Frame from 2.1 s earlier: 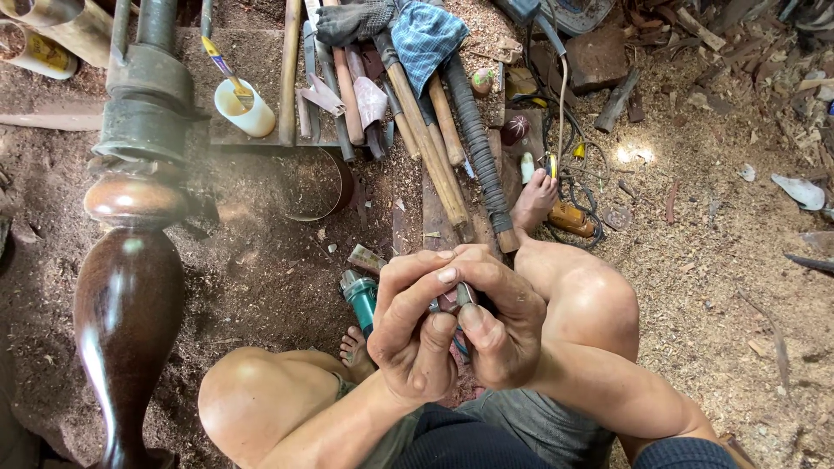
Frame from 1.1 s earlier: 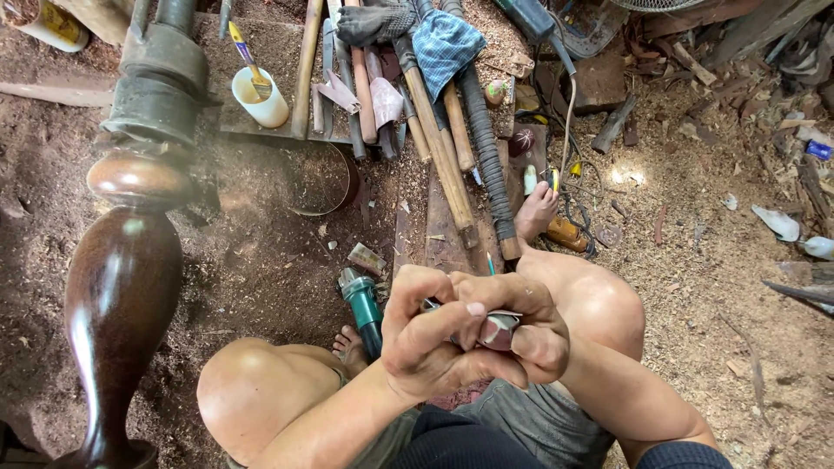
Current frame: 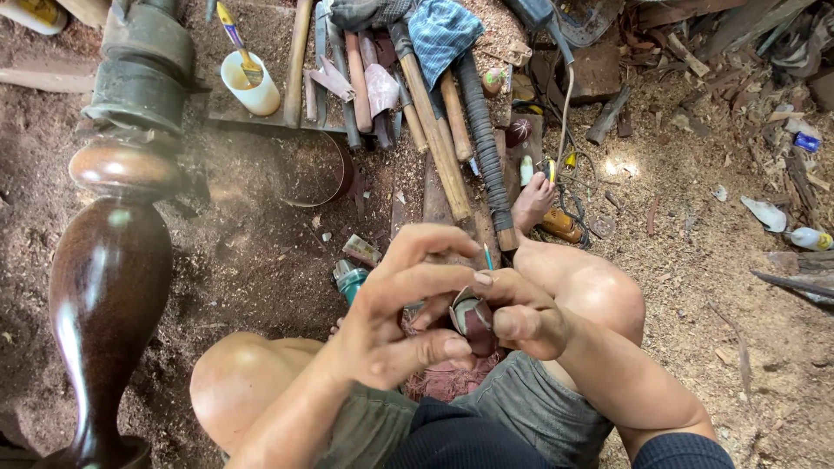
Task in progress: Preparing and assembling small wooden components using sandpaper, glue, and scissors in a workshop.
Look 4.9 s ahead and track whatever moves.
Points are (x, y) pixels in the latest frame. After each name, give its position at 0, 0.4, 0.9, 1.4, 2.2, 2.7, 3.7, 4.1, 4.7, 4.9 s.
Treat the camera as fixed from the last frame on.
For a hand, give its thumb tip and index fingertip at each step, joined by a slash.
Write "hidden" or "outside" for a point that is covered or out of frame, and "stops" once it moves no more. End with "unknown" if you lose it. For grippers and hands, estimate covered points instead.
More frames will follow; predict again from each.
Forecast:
reddish-brown sandpaper roll: (476, 324) (466, 334) (464, 343) (445, 346) (441, 337) (466, 263) (488, 226) (481, 227) (465, 231) (464, 229)
small white glue bottle: hidden hidden hidden hidden hidden hidden (414, 286) (398, 311) (395, 301) (394, 297)
left hand: (468, 357)/(479, 280) (449, 352)/(463, 304) (447, 372)/(453, 329) (417, 364)/(429, 328) (422, 350)/(431, 318) (408, 249)/(411, 224) (422, 302)/(415, 268) (425, 323)/(393, 273) (423, 308)/(391, 266) (427, 307)/(393, 268)
right hand: (506, 317)/(438, 300) (489, 318)/(421, 326) (484, 331)/(429, 333) (463, 327)/(419, 328) (455, 326)/(413, 321) (486, 261)/(449, 229) (504, 272)/(519, 238) (488, 269)/(514, 237) (473, 264)/(493, 233) (467, 257)/(491, 229)

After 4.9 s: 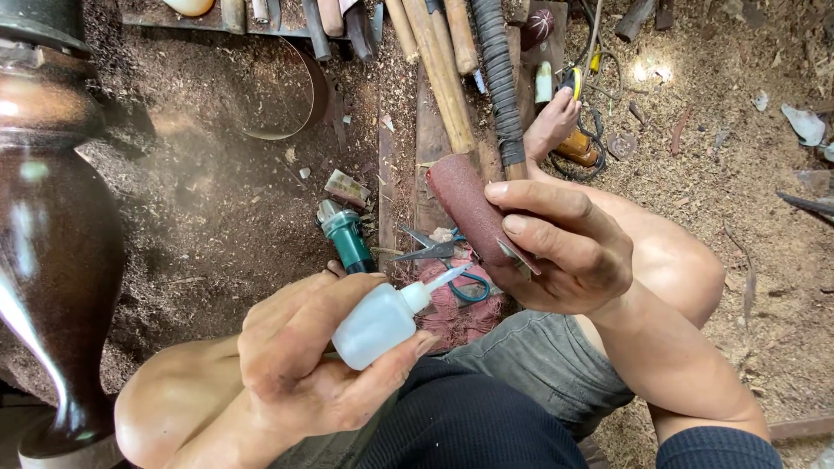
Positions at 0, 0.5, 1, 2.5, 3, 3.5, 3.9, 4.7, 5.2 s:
reddish-brown sandpaper roll: (474, 214) (484, 219) (473, 281) (477, 312) (470, 305) (518, 244) (521, 237) (536, 308) (516, 319)
small white glue bottle: (380, 323) (349, 307) (380, 277) (400, 309) (397, 301) (431, 242) (440, 235) (458, 220) (458, 220)
left hand: (425, 331)/(378, 284) (384, 333)/(356, 265) (420, 305)/(379, 244) (440, 339)/(400, 279) (439, 330)/(395, 270) (455, 261)/(437, 222) (454, 227)/(452, 208) (440, 316)/(425, 264) (499, 346)/(505, 324)
right hand: (477, 245)/(515, 222) (499, 259)/(529, 224) (502, 307)/(501, 251) (509, 333)/(491, 287) (478, 325)/(483, 281) (506, 253)/(518, 217) (494, 271)/(517, 204) (546, 330)/(504, 291) (524, 342)/(487, 296)

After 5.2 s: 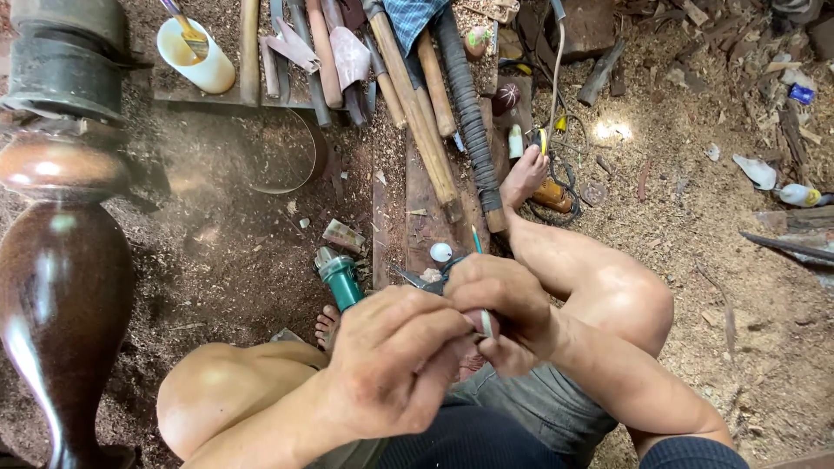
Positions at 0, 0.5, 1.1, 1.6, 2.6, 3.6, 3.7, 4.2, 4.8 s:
reddish-brown sandpaper roll: (478, 323) (447, 273) (415, 283) (373, 305) (385, 335) (419, 346) (425, 342) (427, 341) (415, 338)
teal-handled scissors: (434, 284) (434, 284) (434, 284) (456, 282) (452, 291) (477, 302) (472, 313) (472, 320) (481, 322)
left hand: (465, 347)/(466, 324) (446, 303)/(410, 237) (432, 315)/(412, 257) (405, 308)/(353, 283) (393, 371)/(394, 305) (420, 381)/(425, 321) (426, 377)/(431, 322) (424, 375)/(432, 323) (409, 367)/(421, 319)
right hand: (485, 342)/(457, 309) (447, 316)/(451, 264) (453, 273)/(439, 211) (483, 320)/(458, 286) (471, 304)/(443, 276) (457, 374)/(452, 257) (459, 395)/(447, 273) (461, 406)/(452, 290) (467, 359)/(456, 297)

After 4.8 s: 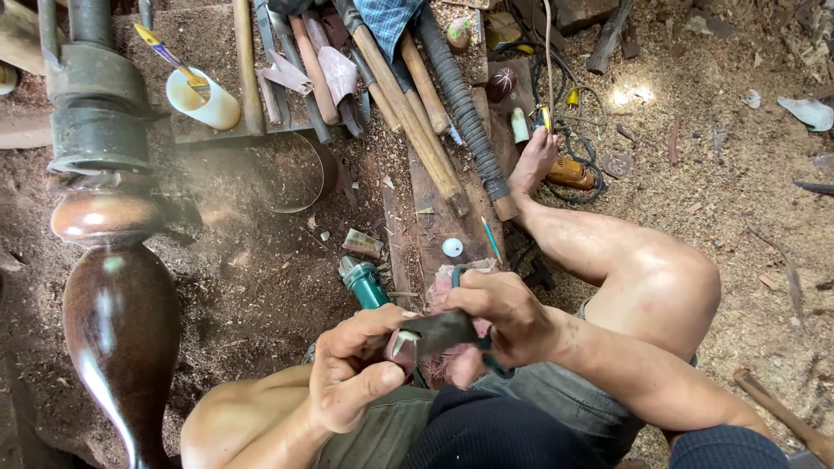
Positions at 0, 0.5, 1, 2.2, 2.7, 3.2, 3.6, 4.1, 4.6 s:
reddish-brown sandpaper roll: (403, 347) (388, 386) (386, 405) (367, 396) (408, 403) (417, 414) (340, 380) (313, 384) (320, 368)
teal-handled scissors: (456, 330) (484, 290) (475, 304) (461, 318) (427, 311) (412, 351) (496, 310) (482, 397) (474, 396)
left hand: (398, 376)/(408, 327) (394, 421)/(402, 371) (387, 446)/(399, 396) (357, 430)/(372, 376) (397, 434)/(411, 388) (415, 452)/(421, 409) (359, 403)/(350, 350) (348, 376)/(322, 364) (337, 352)/(330, 356)
right hand: (458, 363)/(440, 302) (492, 362)/(451, 277) (481, 319)/(479, 295) (437, 327)/(422, 289) (438, 393)/(403, 315) (444, 417)/(390, 339) (567, 385)/(483, 308) (520, 433)/(480, 409) (495, 441)/(461, 399)

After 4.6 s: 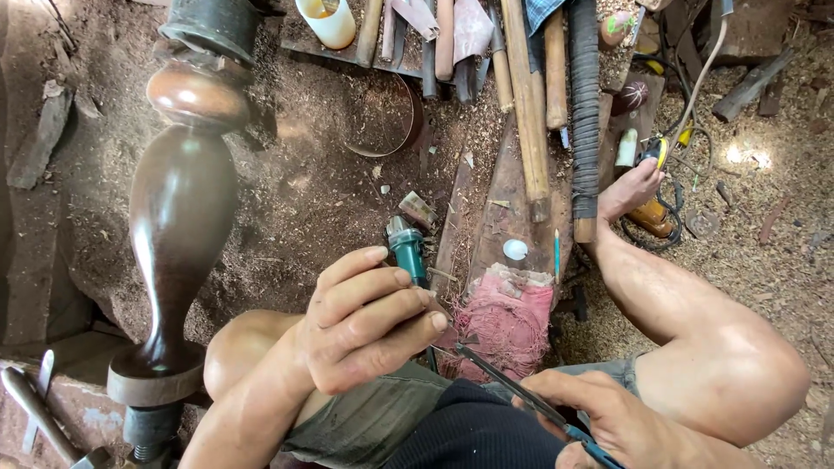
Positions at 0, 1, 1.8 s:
reddish-brown sandpaper roll: (424, 326) (440, 321) (445, 318)
teal-handled scissors: (541, 406) (554, 395) (548, 401)
left hand: (438, 314)/(444, 320) (438, 316)/(453, 317) (443, 310)/(463, 334)
right hand: (568, 464)/(513, 400) (562, 456)/(553, 395) (531, 428)/(568, 414)

